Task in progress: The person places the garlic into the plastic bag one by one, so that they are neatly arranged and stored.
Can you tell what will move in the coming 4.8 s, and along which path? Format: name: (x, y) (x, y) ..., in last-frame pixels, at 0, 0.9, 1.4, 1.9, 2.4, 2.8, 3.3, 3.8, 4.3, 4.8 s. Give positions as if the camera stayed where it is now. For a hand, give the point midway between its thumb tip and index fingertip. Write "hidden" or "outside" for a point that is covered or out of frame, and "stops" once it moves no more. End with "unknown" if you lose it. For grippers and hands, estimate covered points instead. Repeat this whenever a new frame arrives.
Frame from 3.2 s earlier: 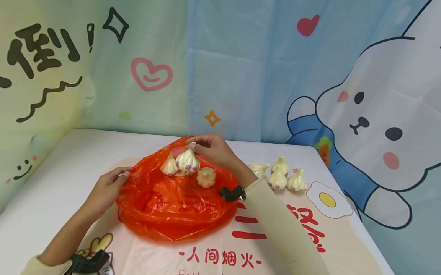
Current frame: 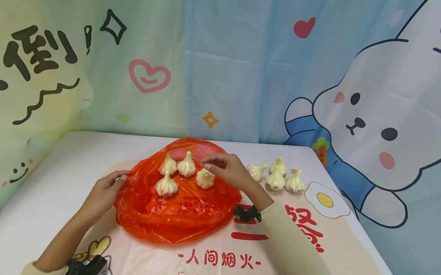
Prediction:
garlic bulb: (276, 180) (276, 180) (276, 180) (276, 180) (275, 182) (276, 182) (277, 178) (266, 173) (245, 172) (227, 173)
right hand: (210, 163) (268, 167) (289, 167) (285, 167) (279, 167) (280, 170) (282, 165) (272, 159) (252, 160) (232, 159)

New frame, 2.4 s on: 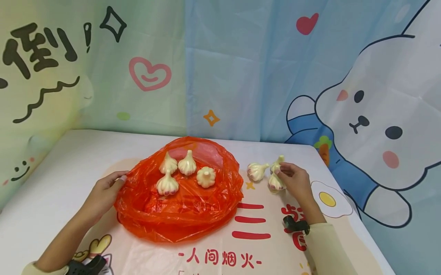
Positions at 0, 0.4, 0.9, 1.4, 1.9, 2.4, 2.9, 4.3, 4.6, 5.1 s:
garlic bulb: (276, 181) (278, 181) (278, 177) (267, 172) (245, 172) (226, 172) (211, 161) (180, 182) (182, 180) (183, 182)
right hand: (281, 166) (281, 169) (283, 164) (274, 158) (253, 159) (233, 158) (217, 149) (184, 168) stops

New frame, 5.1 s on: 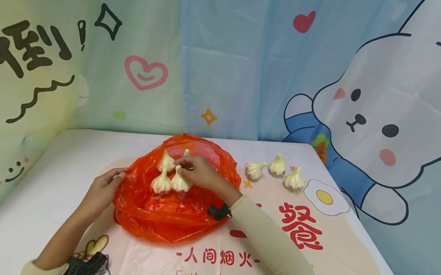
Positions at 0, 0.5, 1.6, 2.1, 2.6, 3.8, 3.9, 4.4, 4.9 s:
right hand: (183, 167) (182, 169) (193, 159) (219, 155) (239, 154) (269, 158) (267, 160) (266, 162) (269, 157)

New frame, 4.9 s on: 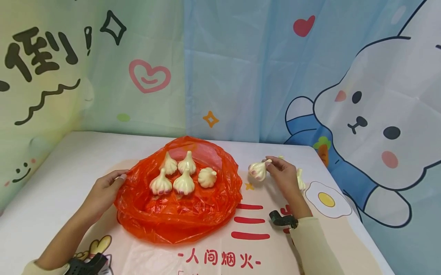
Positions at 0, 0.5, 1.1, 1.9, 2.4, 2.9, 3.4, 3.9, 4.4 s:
garlic bulb: (258, 170) (253, 162) (233, 155) (199, 169) (194, 182) (201, 191) (204, 187) stops
right hand: (270, 159) (266, 150) (247, 143) (210, 156) (205, 168) (209, 177) (210, 175) (210, 174) (212, 169)

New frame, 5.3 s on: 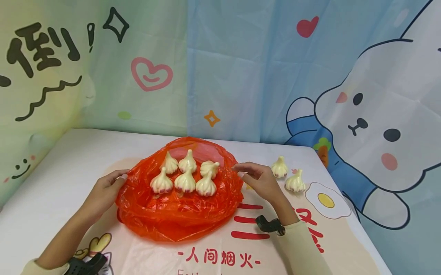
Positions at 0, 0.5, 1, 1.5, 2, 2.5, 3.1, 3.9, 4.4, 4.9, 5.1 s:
garlic bulb: (296, 182) (296, 182) (296, 182) (296, 182) (296, 182) (294, 184) (291, 178) (268, 174) (254, 171) (233, 172) (224, 171)
right hand: (242, 170) (266, 171) (294, 166) (313, 166) (306, 170) (303, 173) (302, 167) (279, 163) (264, 160) (243, 161) (234, 160)

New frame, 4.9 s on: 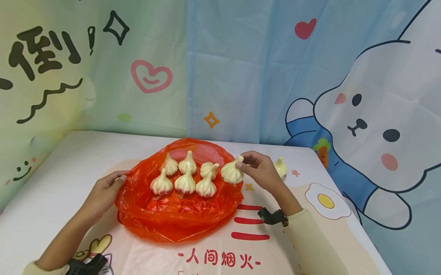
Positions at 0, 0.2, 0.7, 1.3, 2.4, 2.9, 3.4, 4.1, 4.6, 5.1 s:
garlic bulb: (232, 172) (224, 172) (203, 178) (186, 185) (173, 198) stops
right hand: (242, 161) (234, 161) (212, 166) (194, 173) (179, 186) (177, 187) (181, 183) (190, 181) (206, 182) (230, 180)

